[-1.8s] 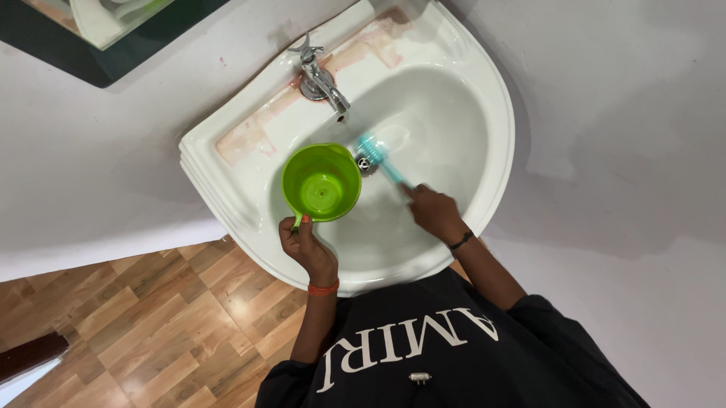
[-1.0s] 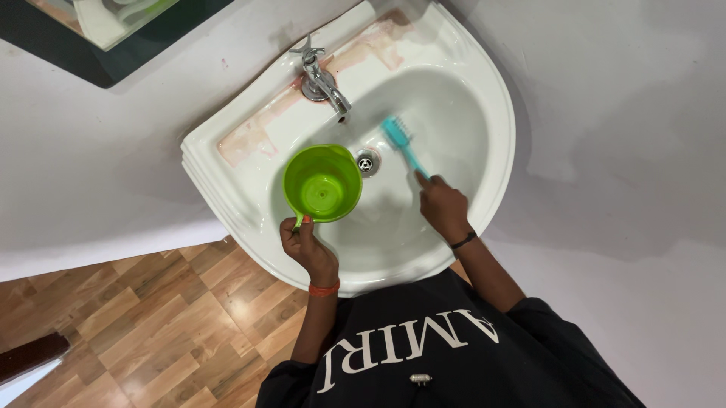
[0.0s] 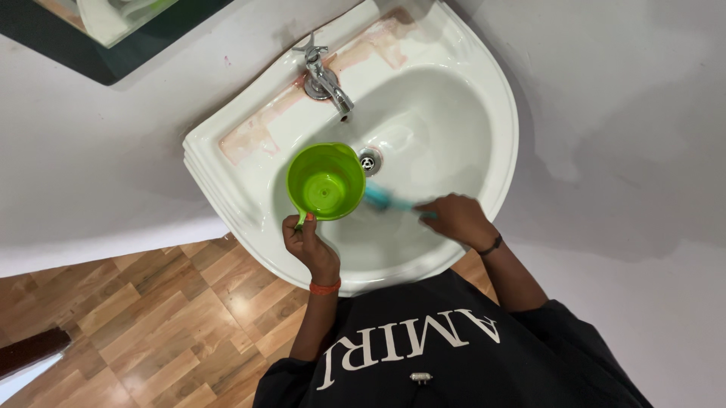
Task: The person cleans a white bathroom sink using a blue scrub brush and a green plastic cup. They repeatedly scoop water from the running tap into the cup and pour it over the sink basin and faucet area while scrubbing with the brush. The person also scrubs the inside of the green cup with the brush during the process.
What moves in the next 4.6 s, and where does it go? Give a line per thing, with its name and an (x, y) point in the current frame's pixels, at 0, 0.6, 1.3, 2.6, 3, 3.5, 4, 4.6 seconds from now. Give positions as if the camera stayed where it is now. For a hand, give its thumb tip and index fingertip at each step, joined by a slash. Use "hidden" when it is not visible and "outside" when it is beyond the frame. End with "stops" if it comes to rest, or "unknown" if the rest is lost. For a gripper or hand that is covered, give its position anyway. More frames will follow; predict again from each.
green plastic cup: (326, 181) (327, 184) (326, 180) (348, 184) (348, 183) (353, 184) (363, 190) (365, 193)
blue scrub brush: (399, 204) (390, 228) (447, 176) (407, 33) (378, 76) (391, 44) (388, 109) (387, 119)
left hand: (309, 216)/(305, 219) (309, 216)/(304, 220) (310, 214)/(308, 216) (326, 210)/(305, 205) (326, 210)/(305, 204) (331, 209)/(312, 204) (338, 210)/(327, 207) (339, 213)/(329, 208)
right hand: (423, 221)/(418, 210) (423, 235)/(415, 225) (469, 206)/(463, 193) (427, 54)/(426, 49) (413, 90)/(408, 80) (417, 71)/(413, 62) (418, 137)/(416, 122) (414, 154)/(414, 137)

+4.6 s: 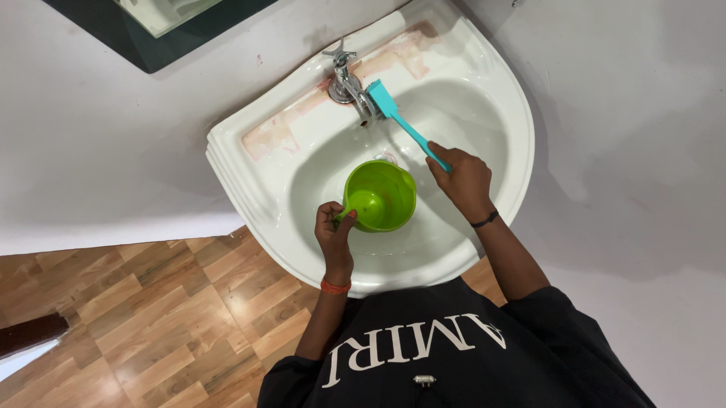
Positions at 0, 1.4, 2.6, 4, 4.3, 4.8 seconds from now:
green plastic cup: (379, 196) (335, 181) (336, 182) (326, 180) (336, 181) (340, 182)
blue scrub brush: (405, 125) (408, 147) (396, 156) (436, 173) (407, 227) (383, 240)
left hand: (352, 213)/(342, 208) (318, 214)/(302, 212) (317, 215)/(303, 214) (308, 222)/(298, 218) (314, 218)/(302, 214) (308, 214)/(305, 210)
right hand: (430, 160)/(431, 144) (432, 183)/(431, 168) (417, 181)/(416, 168) (452, 195)/(453, 192) (434, 233)/(428, 225) (417, 245)/(418, 238)

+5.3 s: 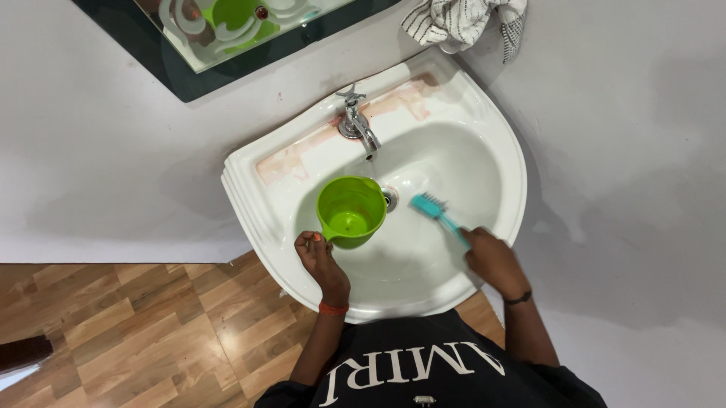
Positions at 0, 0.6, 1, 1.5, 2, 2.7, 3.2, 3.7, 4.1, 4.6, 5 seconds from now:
blue scrub brush: (446, 222) (446, 218) (442, 229) (395, 268) (398, 263) (383, 267) (444, 224) (466, 216) (381, 266) (415, 245) (444, 227)
left hand: (317, 236)/(313, 233) (315, 237)/(311, 234) (316, 238)/(313, 234) (313, 240)/(313, 236) (319, 239)/(315, 236) (317, 239)/(314, 236) (331, 239)/(324, 234) stops
right hand: (471, 254)/(459, 230) (467, 243)/(464, 230) (472, 245)/(468, 235) (434, 276)/(426, 266) (429, 277)/(423, 266) (417, 275)/(417, 264) (467, 246)/(467, 235) (488, 236)/(489, 227) (415, 276)/(412, 267) (440, 257)/(439, 247) (468, 242)/(469, 233)

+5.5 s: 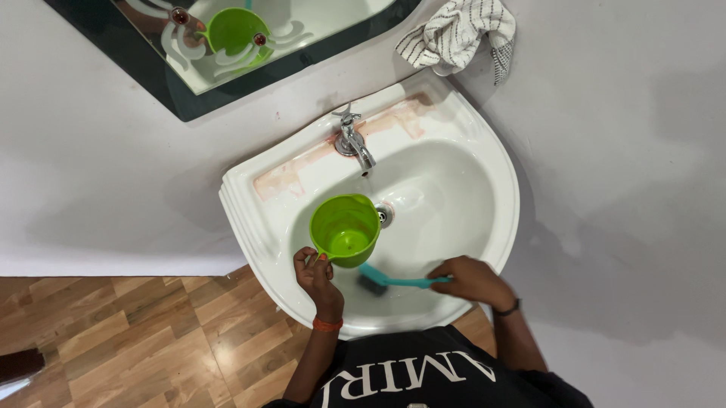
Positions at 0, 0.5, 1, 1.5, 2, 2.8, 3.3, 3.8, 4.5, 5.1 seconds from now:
blue scrub brush: (403, 281) (392, 270) (449, 215) (436, 244) (391, 257) (395, 230) (422, 219) (439, 208) (412, 281) (447, 222)
right hand: (432, 288)/(431, 280) (415, 280)/(412, 271) (464, 252)/(460, 232) (460, 260)/(459, 251) (420, 278)/(406, 257) (401, 260)/(398, 248) (428, 239)/(424, 235) (443, 226)/(440, 218) (441, 280)/(431, 273) (452, 251)/(449, 243)

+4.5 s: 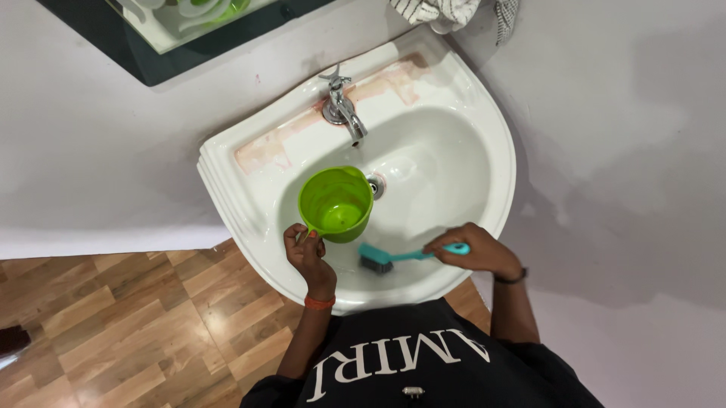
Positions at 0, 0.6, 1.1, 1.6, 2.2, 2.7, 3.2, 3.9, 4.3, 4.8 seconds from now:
blue scrub brush: (408, 255) (445, 194) (412, 241) (412, 247) (435, 131) (429, 113) (416, 115) (417, 88) (379, 113) (367, 113)
right hand: (438, 254)/(428, 246) (449, 224)/(446, 216) (433, 251)/(427, 246) (432, 258)/(424, 251) (440, 169)/(442, 158) (430, 151)/(428, 138) (435, 163)/(431, 147) (432, 116)/(430, 102) (404, 143)/(402, 128) (390, 148)/(388, 132)

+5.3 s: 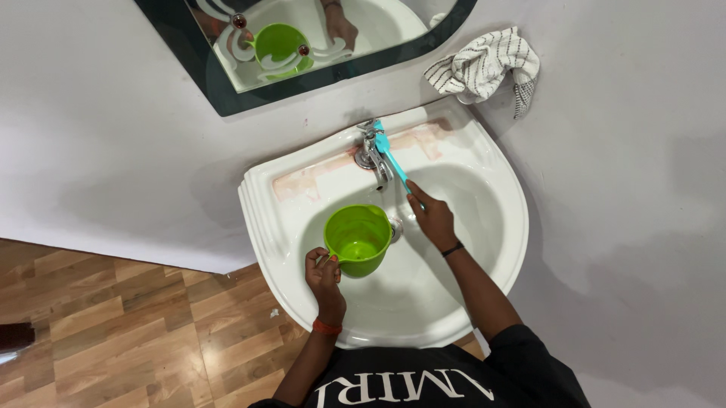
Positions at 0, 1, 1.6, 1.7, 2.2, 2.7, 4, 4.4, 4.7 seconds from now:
blue scrub brush: (395, 164) (431, 147) (409, 155) (395, 161) (396, 161) (398, 163) (410, 155) (421, 146) (439, 141)
right hand: (411, 195)/(412, 180) (439, 182)/(442, 168) (424, 189)/(425, 175) (414, 196)/(413, 181) (415, 191)/(416, 176) (420, 192)/(420, 178) (425, 188)/(425, 173) (431, 179)/(433, 166) (442, 175)/(445, 164)

